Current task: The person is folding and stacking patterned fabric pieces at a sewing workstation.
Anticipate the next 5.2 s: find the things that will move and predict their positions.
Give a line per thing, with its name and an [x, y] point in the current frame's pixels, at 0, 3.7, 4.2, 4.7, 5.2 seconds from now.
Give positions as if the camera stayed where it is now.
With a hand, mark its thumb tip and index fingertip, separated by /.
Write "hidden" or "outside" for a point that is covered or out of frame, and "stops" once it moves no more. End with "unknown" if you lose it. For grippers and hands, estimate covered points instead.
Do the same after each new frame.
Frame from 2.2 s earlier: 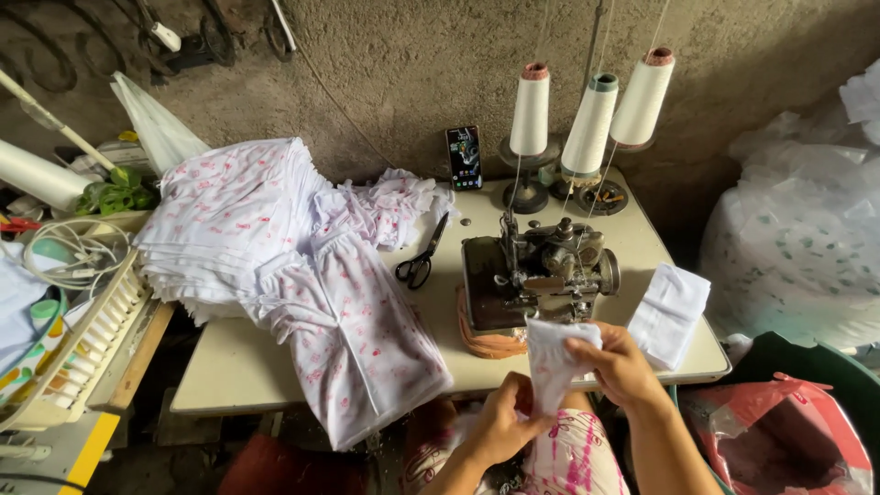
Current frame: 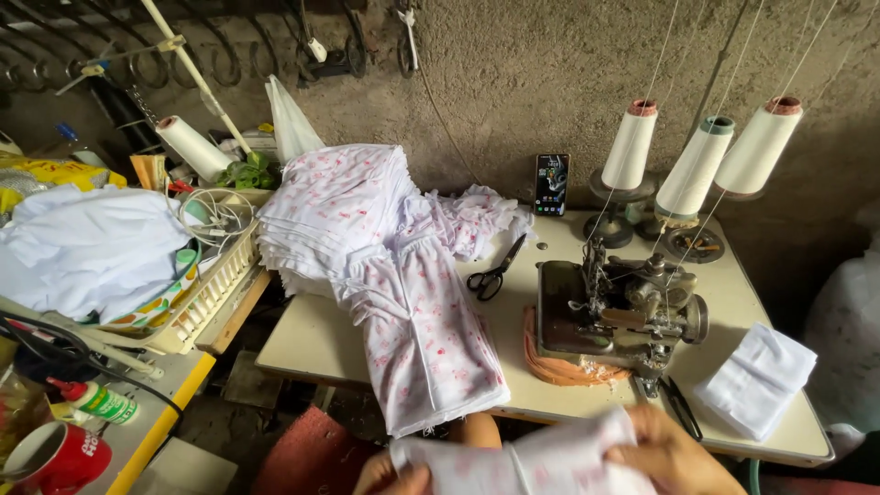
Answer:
white pink-patterned baby pants: [523, 465] [422, 321] stops
white pink-patterned baby pants: hidden [460, 134] [535, 328] [563, 480] [590, 441]
left hand: [424, 458]/[441, 463] [430, 98]/[435, 101] [526, 242]/[529, 239] outside/[535, 394] [536, 391]/[546, 375]
right hand: [594, 437]/[579, 427] [511, 389]/[504, 386] [515, 386]/[517, 358] [617, 471]/[587, 451] [695, 415]/[660, 381]

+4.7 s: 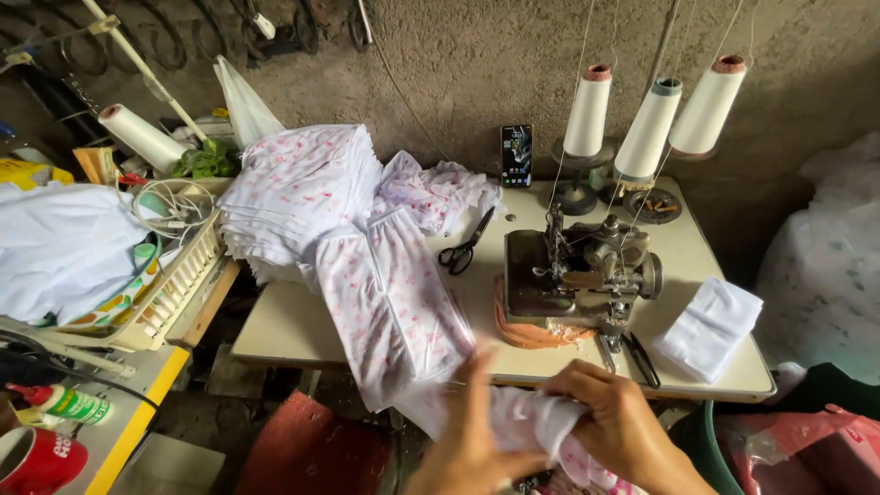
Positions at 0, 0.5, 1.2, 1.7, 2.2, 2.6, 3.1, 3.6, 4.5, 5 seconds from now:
white pink-patterned baby pants: [523, 424] [545, 386] [597, 370] [545, 381] [523, 361] [514, 368] [503, 381] [498, 364] [503, 342] [532, 382]
left hand: [554, 472]/[494, 348] [494, 345]/[501, 329] [629, 434]/[618, 413] [584, 322]/[568, 314] [558, 303]/[562, 293] [522, 322]/[532, 310] [526, 347]/[540, 336] [529, 306]/[527, 296] [496, 275]/[498, 270] [549, 295]/[545, 291]
right hand: [571, 411]/[543, 395] [640, 354]/[607, 326] [596, 305]/[601, 294] [592, 311]/[610, 313] [520, 379]/[532, 365] [556, 367]/[554, 344] [558, 341]/[567, 338] [512, 382]/[513, 370] [547, 390]/[551, 388] [548, 424]/[549, 428]

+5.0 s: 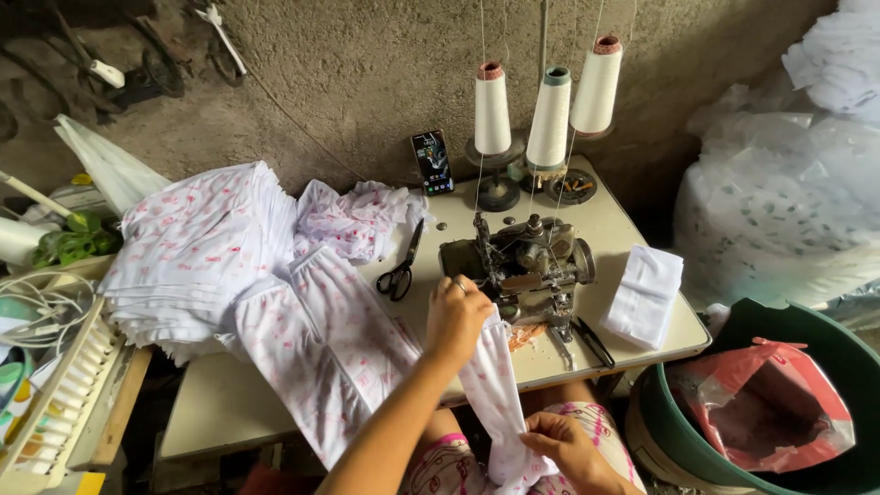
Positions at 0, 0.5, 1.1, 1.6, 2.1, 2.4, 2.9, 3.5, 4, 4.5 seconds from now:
white pink-patterned baby pants: [495, 399] [512, 400] [511, 396] [495, 391] [489, 378] [485, 374] [482, 351] [487, 336] [499, 345] [490, 332]
left hand: [492, 307]/[487, 304] [487, 334]/[497, 299] [494, 325]/[500, 297] [502, 326]/[499, 307] [504, 334]/[498, 312] [504, 333]/[498, 315] [500, 321]/[476, 285] [490, 396]/[478, 405] [502, 396]/[490, 403] [554, 407]/[552, 395]
right hand: [520, 435]/[522, 439] [541, 440]/[536, 420] [543, 436]/[536, 422] [523, 416]/[520, 417] [514, 390]/[511, 396] [512, 369]/[506, 377] [510, 344]/[502, 353] [537, 411]/[543, 415] [576, 392]/[579, 392] [567, 416]/[563, 394]

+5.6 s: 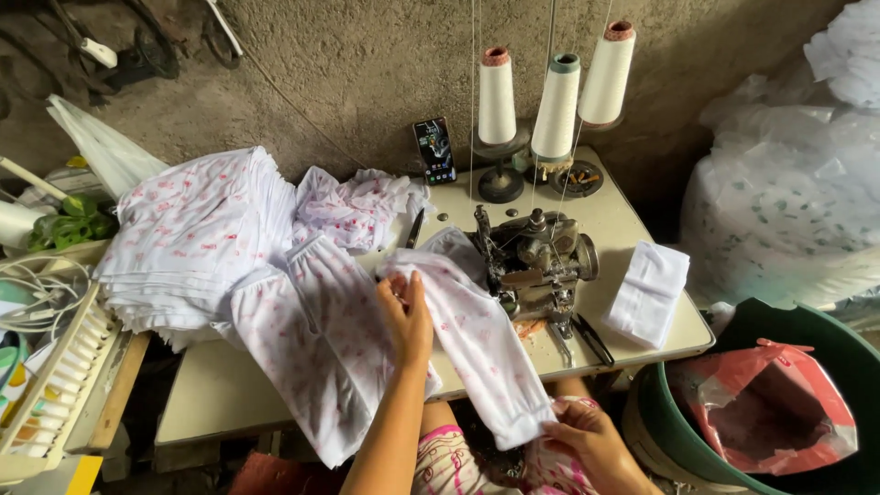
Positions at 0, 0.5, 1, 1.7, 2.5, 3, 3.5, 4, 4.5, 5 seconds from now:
white pink-patterned baby pants: [470, 337] [477, 344] [495, 346] [468, 306] [468, 311] [459, 283] [429, 272] [500, 398] [528, 379] outside
left hand: [415, 277]/[405, 280] [453, 331]/[443, 316] [501, 320]/[498, 300] [502, 329]/[499, 307] [456, 253]/[457, 241] [445, 227]/[435, 231] [393, 230]/[388, 224] [481, 443]/[476, 392] [455, 475]/[438, 476] outside
right hand: [541, 427]/[541, 416] [549, 433]/[542, 424] [566, 434]/[568, 438] [507, 401]/[507, 401] [508, 353]/[513, 344] [500, 331]/[496, 313] [503, 335]/[503, 304] [506, 339]/[503, 347] [552, 327]/[554, 331] outside

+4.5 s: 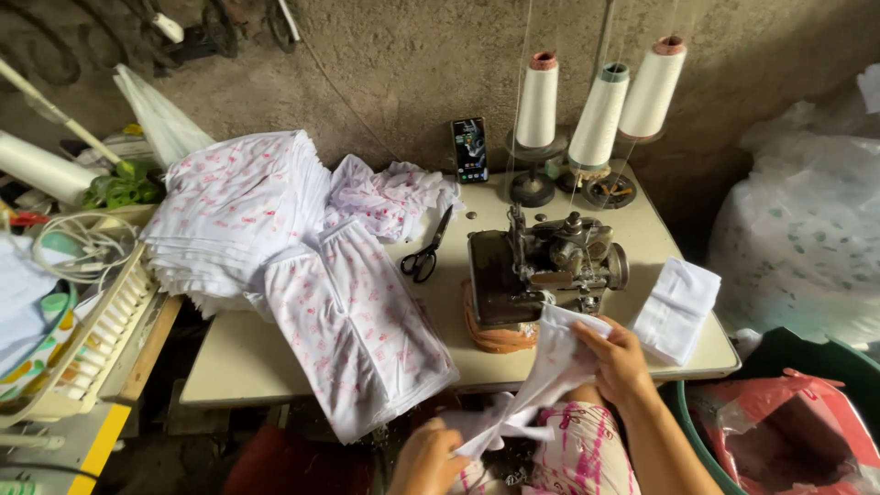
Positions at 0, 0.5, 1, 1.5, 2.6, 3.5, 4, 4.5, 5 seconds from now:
white pink-patterned baby pants: [547, 374] outside outside [447, 468] [344, 333] [342, 329] stops
left hand: [467, 460]/[450, 458] outside outside [322, 486]/[314, 447] [327, 411]/[322, 406] [421, 385]/[418, 382] stops
right hand: [576, 326]/[577, 330] outside [585, 494]/[538, 459] [544, 442]/[515, 422] [429, 367]/[434, 339] [457, 386]/[448, 374] [437, 385]/[445, 368] [440, 376]/[436, 371] [435, 380]/[439, 356]

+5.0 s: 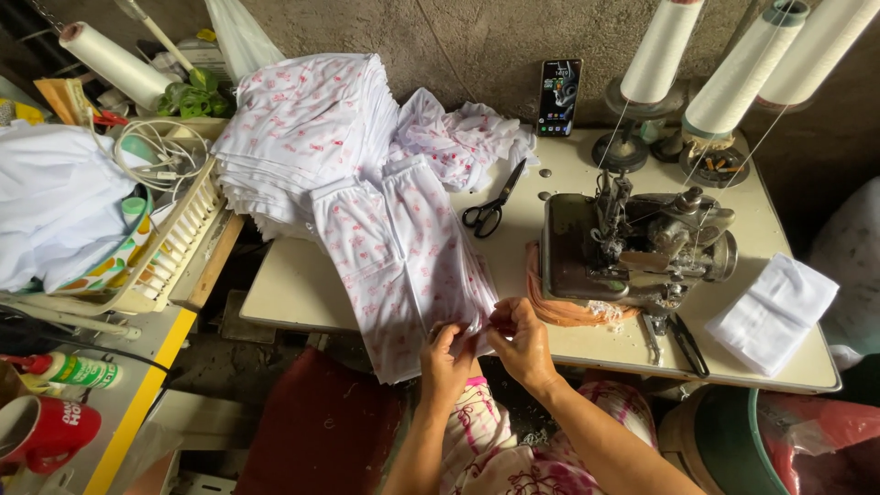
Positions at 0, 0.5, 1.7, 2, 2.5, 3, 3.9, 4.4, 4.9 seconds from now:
right hand: [490, 331]/[497, 309] [472, 336]/[486, 304] [521, 347]/[513, 337] [511, 348]/[507, 341] [493, 340]/[489, 337] [487, 333]/[485, 333] stops

